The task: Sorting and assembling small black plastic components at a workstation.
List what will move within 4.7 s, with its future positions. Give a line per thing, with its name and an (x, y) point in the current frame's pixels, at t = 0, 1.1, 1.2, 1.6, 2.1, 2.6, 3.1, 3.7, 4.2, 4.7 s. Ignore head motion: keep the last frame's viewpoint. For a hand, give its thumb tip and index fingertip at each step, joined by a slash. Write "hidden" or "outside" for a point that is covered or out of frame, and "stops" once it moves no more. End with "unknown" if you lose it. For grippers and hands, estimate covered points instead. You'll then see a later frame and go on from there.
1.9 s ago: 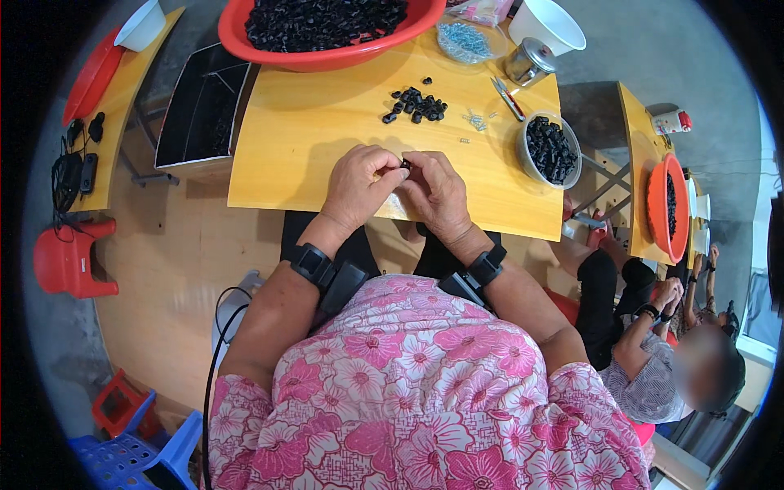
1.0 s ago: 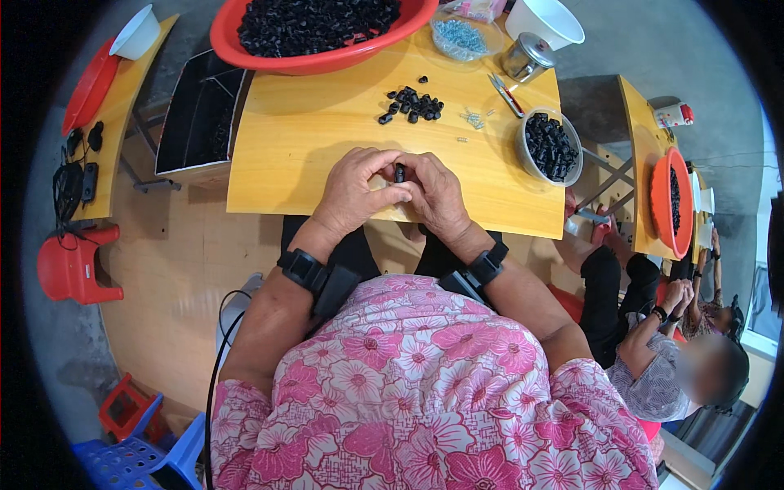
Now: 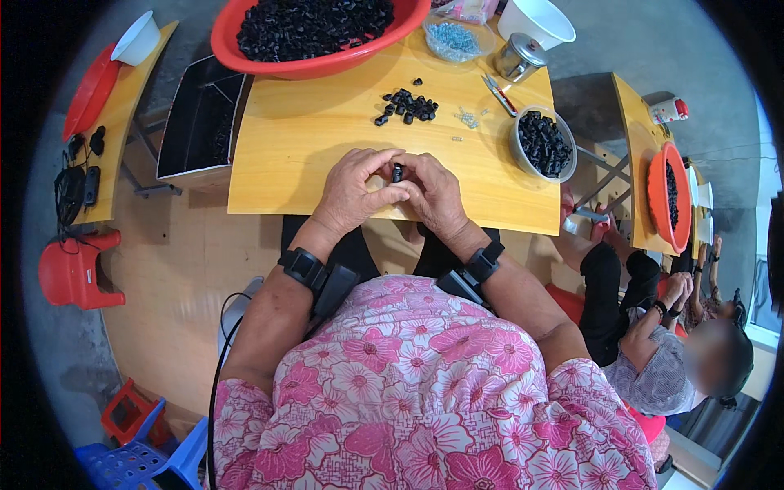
black plastic clip assembly: (397, 173) (396, 173) (397, 173) (397, 172) (402, 167) (541, 135) hidden hidden hidden hidden
small black plastic part: (408, 119) (408, 119) (408, 119) (408, 119) (408, 119) (408, 119) (408, 119) (408, 125) (384, 166) (389, 167)
left hand: (408, 192)/(399, 158) (405, 195)/(399, 156) (407, 195)/(399, 158) (407, 193)/(400, 159) (408, 190)/(402, 156) (393, 192)/(397, 164) (395, 191)/(395, 180) (396, 191)/(395, 179) (393, 172)/(388, 166) (391, 176)/(389, 167)
right hand: (390, 187)/(397, 161) (389, 187)/(397, 158) (389, 187)/(398, 159) (391, 188)/(396, 160) (395, 181)/(400, 156) (537, 141)/(548, 124) (482, 129)/(473, 118) (415, 135)/(413, 120) (396, 182)/(398, 164) (463, 144)/(463, 137)

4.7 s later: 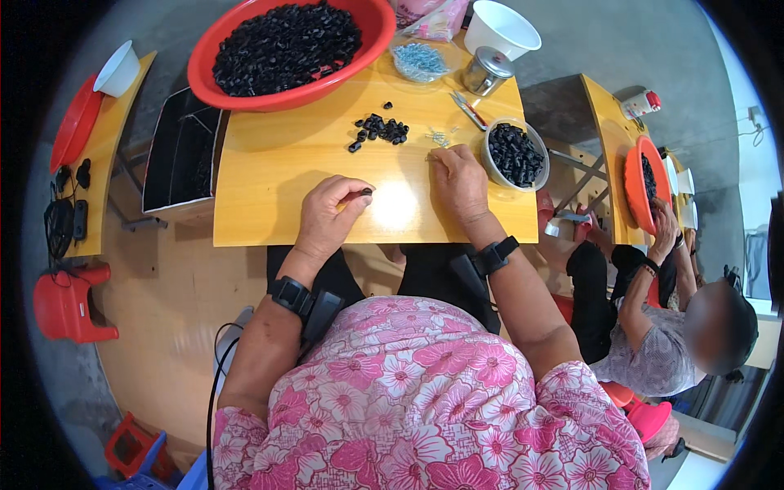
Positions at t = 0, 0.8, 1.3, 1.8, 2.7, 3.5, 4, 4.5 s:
small black plastic part: (365, 192) (370, 195) (375, 196) (373, 197) (371, 199) (370, 200) (377, 230) (375, 237)
small black plastic part: hidden hidden hidden hidden (399, 141) (399, 161) (412, 211) (391, 228)
tiny metal spring: (430, 157) (400, 175) (379, 188) hidden hidden hidden hidden hidden
left hand: (367, 200)/(365, 191) (372, 201)/(369, 196) (373, 205)/(366, 201) (372, 203)/(365, 199) (373, 207)/(366, 205) (373, 208)/(366, 205) (376, 238)/(373, 233) (370, 245)/(373, 236)
right hand: (436, 163)/(435, 156) (415, 177)/(411, 175) (391, 191)/(378, 177) (381, 212)/(366, 196) (404, 147)/(404, 138) (401, 166)/(399, 161) (414, 215)/(412, 208) (397, 231)/(381, 222)

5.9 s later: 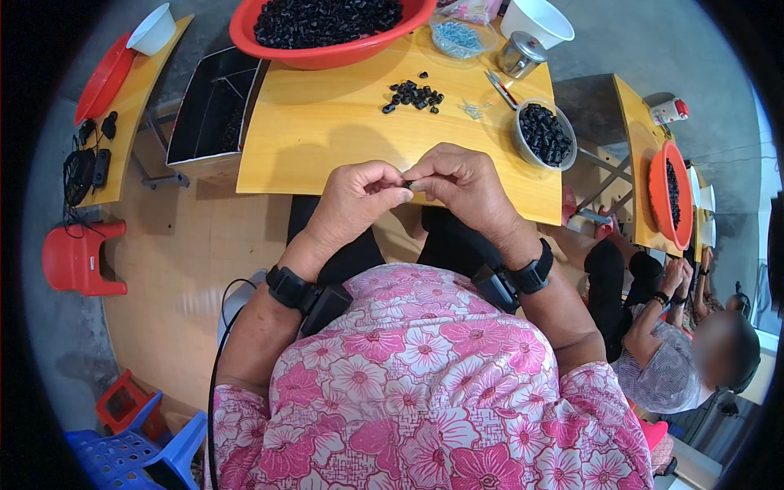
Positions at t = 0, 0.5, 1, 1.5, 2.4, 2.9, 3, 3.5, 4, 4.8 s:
small black plastic part: (405, 184) (403, 173) (401, 168) (398, 178) (404, 170) (406, 174) (407, 173) (409, 170) stops
small black plastic part: (410, 184) (407, 170) (403, 165) (399, 169) (408, 167) (404, 165) (407, 165) (409, 163) stops
left hand: (406, 196)/(399, 193) (400, 181)/(401, 182) (396, 173)/(402, 176) (388, 168)/(397, 172) (400, 178)/(399, 180) (410, 191)/(412, 149) (416, 193)/(415, 150) (415, 185)/(417, 154) (407, 173)/(412, 148) (419, 188)/(423, 157)
right hand: (418, 185)/(411, 179) (409, 184)/(400, 162) (402, 188)/(394, 157) (394, 193)/(391, 159) (401, 188)/(400, 161) (407, 185)/(401, 155) (410, 185)/(403, 155) (408, 184)/(404, 153) (404, 187)/(404, 157) (417, 182)/(411, 160)

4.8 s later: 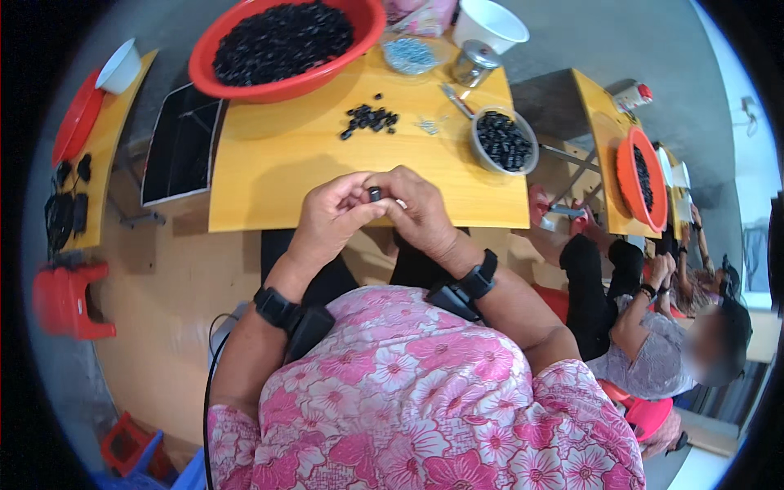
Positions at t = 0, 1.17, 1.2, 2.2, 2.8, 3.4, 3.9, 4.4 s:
small black plastic part: hidden hidden hidden (393, 140) (372, 185) stops
left hand: (381, 211)/(383, 180) (355, 194)/(356, 188) (356, 195)/(357, 188) (352, 192)/(355, 180) (370, 196)/(371, 189) stops
right hand: (378, 206)/(370, 185) (406, 140)/(403, 129) (405, 137)/(404, 126) (397, 149)/(394, 138) (380, 190)/(373, 177) (432, 140)/(432, 130) (428, 144)/(429, 139) (413, 167)/(410, 164)

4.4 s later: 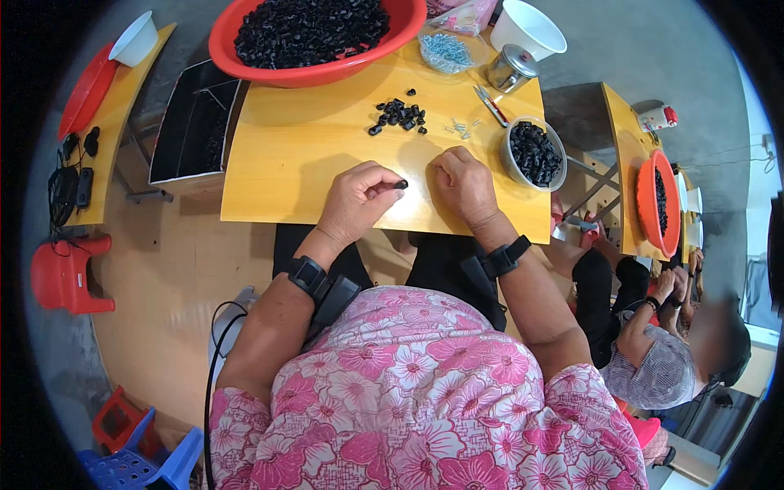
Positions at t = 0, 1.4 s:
right hand: (440, 170)/(437, 167) (405, 181)/(403, 178)

